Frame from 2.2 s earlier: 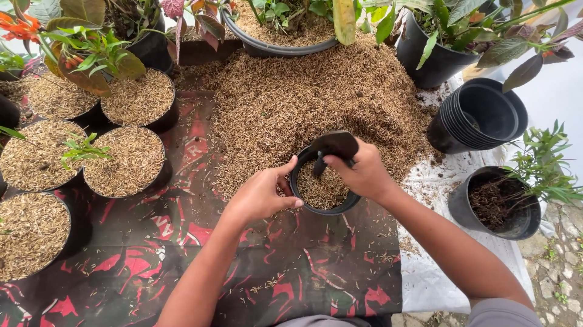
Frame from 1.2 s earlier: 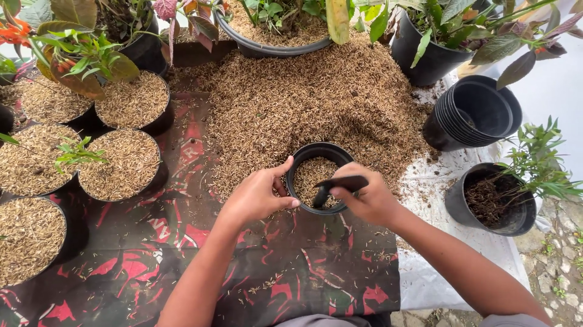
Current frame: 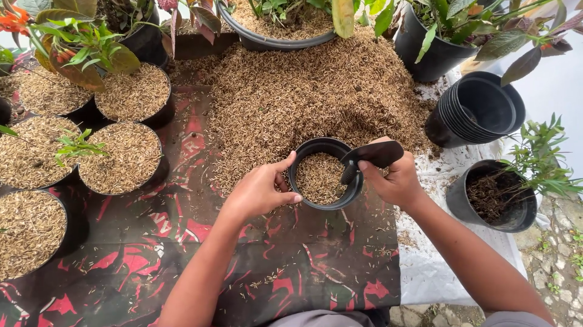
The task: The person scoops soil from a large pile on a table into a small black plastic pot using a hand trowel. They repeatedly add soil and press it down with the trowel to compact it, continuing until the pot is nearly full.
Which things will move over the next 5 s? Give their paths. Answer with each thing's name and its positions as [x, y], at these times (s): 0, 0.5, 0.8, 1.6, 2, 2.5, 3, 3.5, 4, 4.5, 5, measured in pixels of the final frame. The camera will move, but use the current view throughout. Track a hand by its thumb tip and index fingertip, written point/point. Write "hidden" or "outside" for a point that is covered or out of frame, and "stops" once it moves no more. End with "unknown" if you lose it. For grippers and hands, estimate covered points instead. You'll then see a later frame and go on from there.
black hand trowel: [366, 157] [353, 158] [345, 165] [333, 162] [340, 167] [334, 166] [322, 166] [319, 164] [314, 158] [321, 146] [409, 153]
right hand: [360, 161]/[359, 154] [353, 164]/[348, 162] [345, 170]/[340, 164] [332, 168]/[327, 164] [340, 173]/[335, 168] [334, 173]/[329, 168] [324, 170]/[319, 169] [317, 170]/[312, 166] [317, 162]/[313, 160] [326, 156]/[320, 152] [414, 180]/[422, 165]

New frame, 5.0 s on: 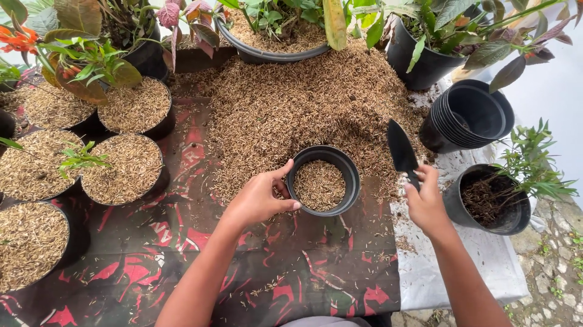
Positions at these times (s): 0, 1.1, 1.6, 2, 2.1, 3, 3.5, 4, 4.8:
black hand trowel: [404, 158] [390, 213] [372, 181] [381, 183] [387, 183] [388, 216] [368, 174] [384, 175] [394, 194]
right hand: [411, 184]/[418, 170] [412, 236]/[405, 227] [388, 198]/[387, 186] [401, 205]/[398, 189] [410, 206]/[405, 189] [414, 232]/[405, 227] [382, 188]/[379, 180] [407, 198]/[403, 187] [415, 217]/[410, 210]

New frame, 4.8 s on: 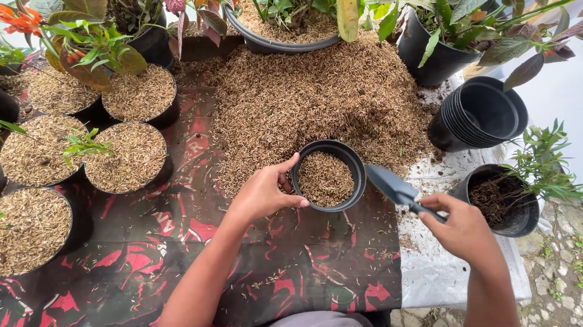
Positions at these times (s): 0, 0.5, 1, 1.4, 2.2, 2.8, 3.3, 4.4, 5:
black hand trowel: [400, 192] [383, 166] [397, 172] [367, 175] [378, 167] [396, 169] [398, 185] [393, 169] [386, 153]
right hand: [421, 215]/[416, 208] [396, 185]/[395, 174] [415, 199]/[413, 186] [392, 198]/[387, 189] [396, 186]/[395, 174] [419, 195]/[417, 182] [422, 208]/[414, 198] [414, 198]/[412, 183] [401, 188]/[396, 162]

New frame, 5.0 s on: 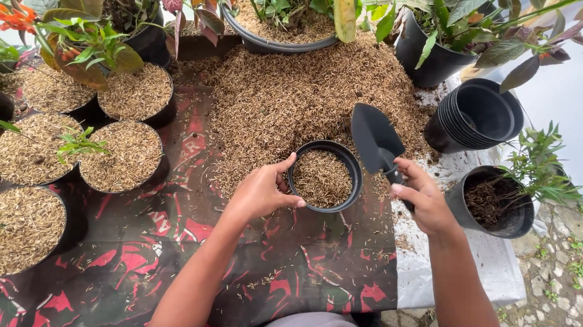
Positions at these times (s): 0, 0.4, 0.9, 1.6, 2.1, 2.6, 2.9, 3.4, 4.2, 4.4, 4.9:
black hand trowel: [382, 153] [395, 138] [396, 128] [318, 172] [313, 159] [325, 136] [334, 129] [347, 124] [374, 154] [368, 161] [347, 179]
right hand: [397, 188]/[392, 161] [387, 174]/[376, 155] [374, 144]/[372, 128] [318, 175]/[314, 173] [313, 158]/[305, 155] [325, 139]/[322, 138] [336, 129]/[330, 128] [348, 129]/[349, 138] [374, 155]/[373, 162] [369, 163]/[365, 163] [348, 178]/[339, 177]

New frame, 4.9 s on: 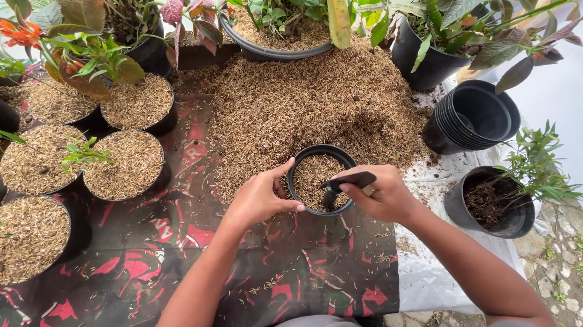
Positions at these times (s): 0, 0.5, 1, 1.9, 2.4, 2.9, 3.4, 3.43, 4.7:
black hand trowel: [343, 183] [351, 178] [350, 165] [332, 142] [321, 152] [341, 154] [336, 165] [334, 164] [320, 136]
right hand: [344, 183]/[336, 181] [351, 178]/[347, 180] [353, 166]/[348, 166] [335, 145]/[330, 145] [322, 156]/[319, 161] [342, 158]/[337, 159] [337, 166]/[329, 166] [333, 169]/[327, 167] [318, 137]/[321, 149]

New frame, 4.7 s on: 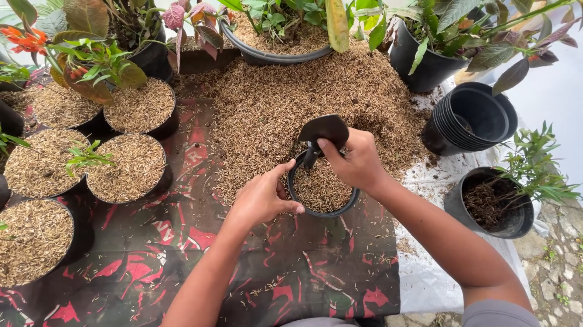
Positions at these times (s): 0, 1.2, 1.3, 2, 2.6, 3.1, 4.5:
black hand trowel: [320, 137] [325, 156] [325, 163] [344, 175] [366, 173] [367, 163] [336, 167]
right hand: [318, 138]/[321, 150] [330, 160]/[324, 164] [325, 168]/[321, 171] [346, 177]/[343, 175] [368, 175]/[366, 174] [369, 161]/[366, 163] [339, 168]/[335, 166]

